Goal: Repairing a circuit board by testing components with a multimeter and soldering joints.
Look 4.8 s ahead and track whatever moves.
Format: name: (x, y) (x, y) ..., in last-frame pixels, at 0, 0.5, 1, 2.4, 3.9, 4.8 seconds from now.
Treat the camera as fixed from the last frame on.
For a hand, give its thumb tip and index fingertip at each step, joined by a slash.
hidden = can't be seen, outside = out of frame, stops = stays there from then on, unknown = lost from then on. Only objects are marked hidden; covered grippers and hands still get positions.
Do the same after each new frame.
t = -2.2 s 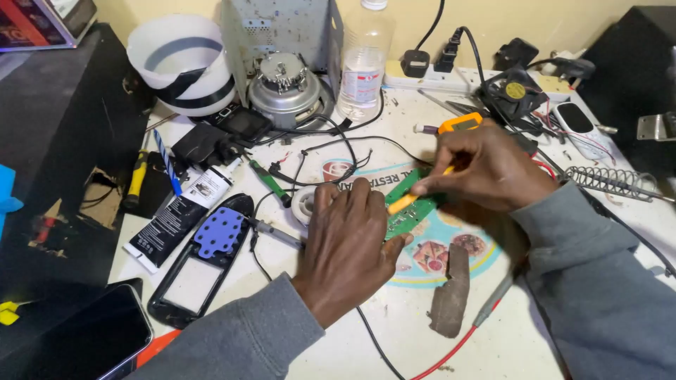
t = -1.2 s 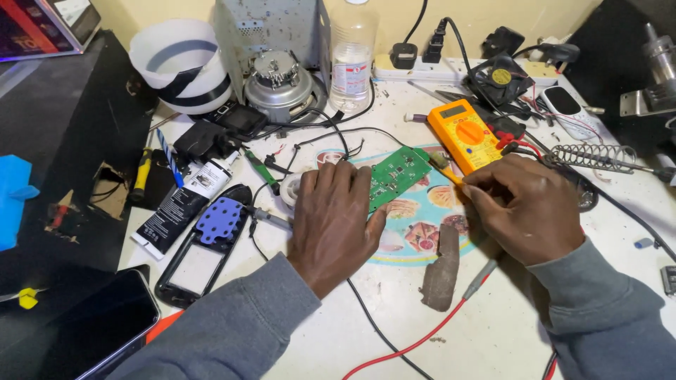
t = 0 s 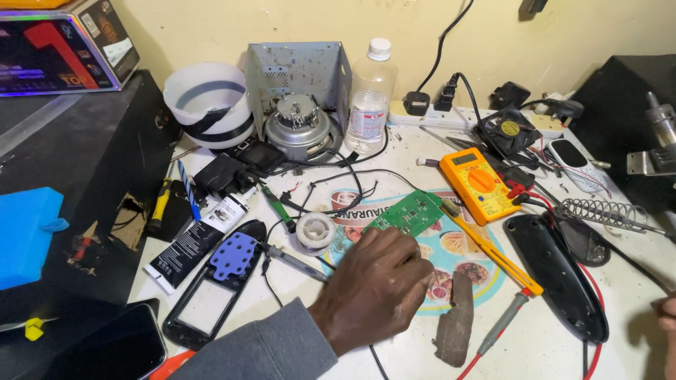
soldering iron: hidden hidden (590, 145) (478, 211) (459, 216) (467, 218)
left hand: (424, 277)/(424, 275) (409, 275)/(430, 255) (410, 266)/(417, 265) (389, 246)/(396, 239) (409, 243)/(399, 223) (427, 247)/(411, 222)

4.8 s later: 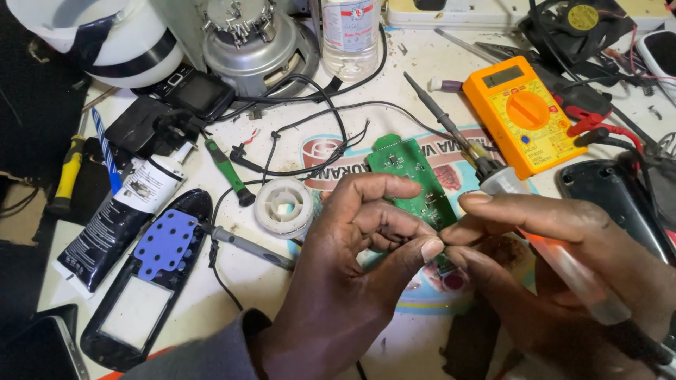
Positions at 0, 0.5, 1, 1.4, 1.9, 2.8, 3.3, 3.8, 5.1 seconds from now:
green circuit board: (412, 188) (412, 188) (412, 188) (412, 188) (422, 222) (420, 217) (418, 220) (414, 231) (407, 243)
soldering iron: (507, 188) (530, 178) (531, 179) (529, 169) (523, 181) (498, 188) (516, 183) (533, 177) (476, 199)
left hand: (435, 241)/(412, 193) (447, 246)/(428, 195) (446, 234)/(424, 188) (447, 225)/(450, 225) (410, 206)/(407, 207) (399, 242)/(406, 238) (437, 284)/(404, 231) (348, 270)/(398, 217) (359, 236)/(372, 236)
right hand: (454, 252)/(482, 196) (473, 264)/(511, 187) (467, 260)/(472, 187) (456, 223)/(502, 164) (458, 227)/(480, 174) (454, 232)/(457, 193) (470, 224)/(479, 184) (484, 258)/(497, 181) (453, 284)/(439, 205)

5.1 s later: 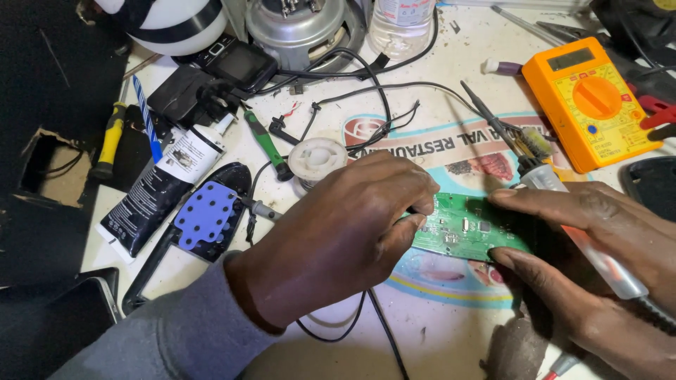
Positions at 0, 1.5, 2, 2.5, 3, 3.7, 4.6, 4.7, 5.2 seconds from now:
green circuit board: (465, 227) (469, 226) (469, 226) (541, 227) (615, 261) (476, 227) (452, 229) (448, 230) (447, 231)
soldering iron: (544, 185) (558, 181) (536, 181) outside outside (563, 172) (508, 188) stops
left hand: (410, 216)/(426, 217) (429, 207)/(430, 197) (445, 239)/(431, 216) (532, 304)/(494, 209) (545, 278)/(537, 285) (453, 271)/(429, 232) (442, 264)/(433, 242) (442, 262)/(431, 241) (441, 267)/(424, 244)
right hand: (509, 274)/(499, 190) (528, 242)/(511, 184) (496, 263)/(500, 171) (608, 285)/(665, 143) (662, 331)/(671, 170) (533, 256)/(524, 174) (487, 240)/(472, 204) stops

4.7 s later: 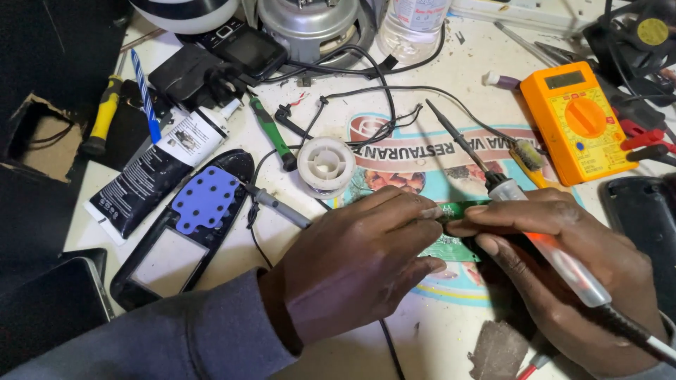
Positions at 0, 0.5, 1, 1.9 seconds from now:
green circuit board: (452, 232) (450, 234) (461, 233) (493, 230)
soldering iron: (509, 195) (508, 196) (559, 189) (575, 191)
left hand: (446, 263)/(435, 242) (446, 267)/(429, 244) (428, 235)/(439, 231) (450, 221)/(453, 220)
right hand: (486, 243)/(474, 212) (486, 244)/(475, 210) (509, 258)/(515, 202) (524, 285)/(529, 203)

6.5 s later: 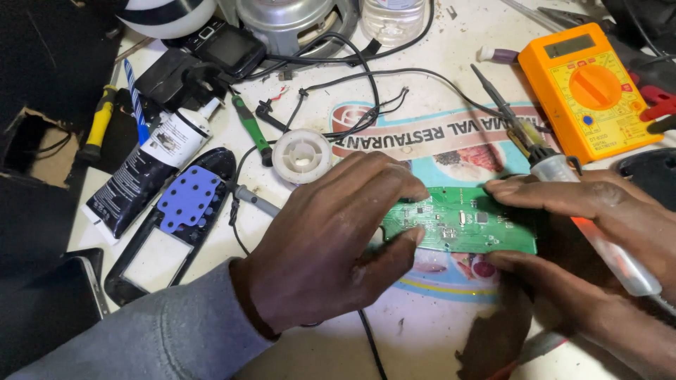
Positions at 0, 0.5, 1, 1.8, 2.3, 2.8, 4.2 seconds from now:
green circuit board: (454, 220) (463, 230) (533, 263) (516, 259) (473, 229) (461, 218) (461, 219)
soldering iron: (556, 174) (583, 160) (673, 118) (651, 125) (591, 150) (571, 156) outside
brown sandpaper strip: (499, 338) (499, 338) (499, 338) (499, 338) (499, 338) (499, 338) (527, 353)
left hand: (421, 226)/(422, 199) (425, 270)/(427, 198) (487, 338)/(459, 259) (454, 319)/(451, 232) (435, 270)/(437, 189) (426, 250)/(426, 181) outside/(519, 371)
right hand: (506, 271)/(500, 193) (524, 264)/(516, 181) (603, 307)/(601, 168) (597, 308)/(584, 177) (525, 267)/(520, 179) (510, 258)/(520, 173) outside

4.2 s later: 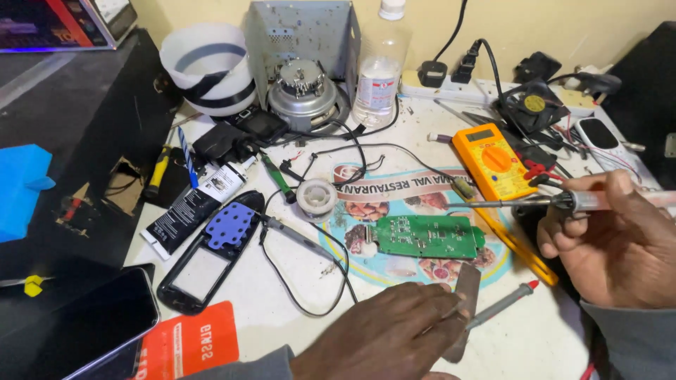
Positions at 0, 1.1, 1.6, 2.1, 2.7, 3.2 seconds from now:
soldering iron: (579, 201) (618, 306) (664, 311) (630, 298) (554, 189) (476, 207)
white solder wire spool: (316, 196) (316, 196) (316, 196) (316, 196) (324, 203) (368, 259)
brown sandpaper strip: (463, 308) (459, 299) (461, 304) (458, 306) (450, 314) (450, 314)
left hand: outside/(460, 323) (435, 352)/(441, 345) (443, 355)/(444, 347) (442, 379)/(438, 350) (330, 214)/(334, 175) (400, 253)/(395, 237)
right hand: (619, 177)/(574, 191) (641, 327)/(618, 301) outside/(667, 292) (647, 293)/(643, 316) (579, 169)/(575, 177) (452, 260)/(464, 199)

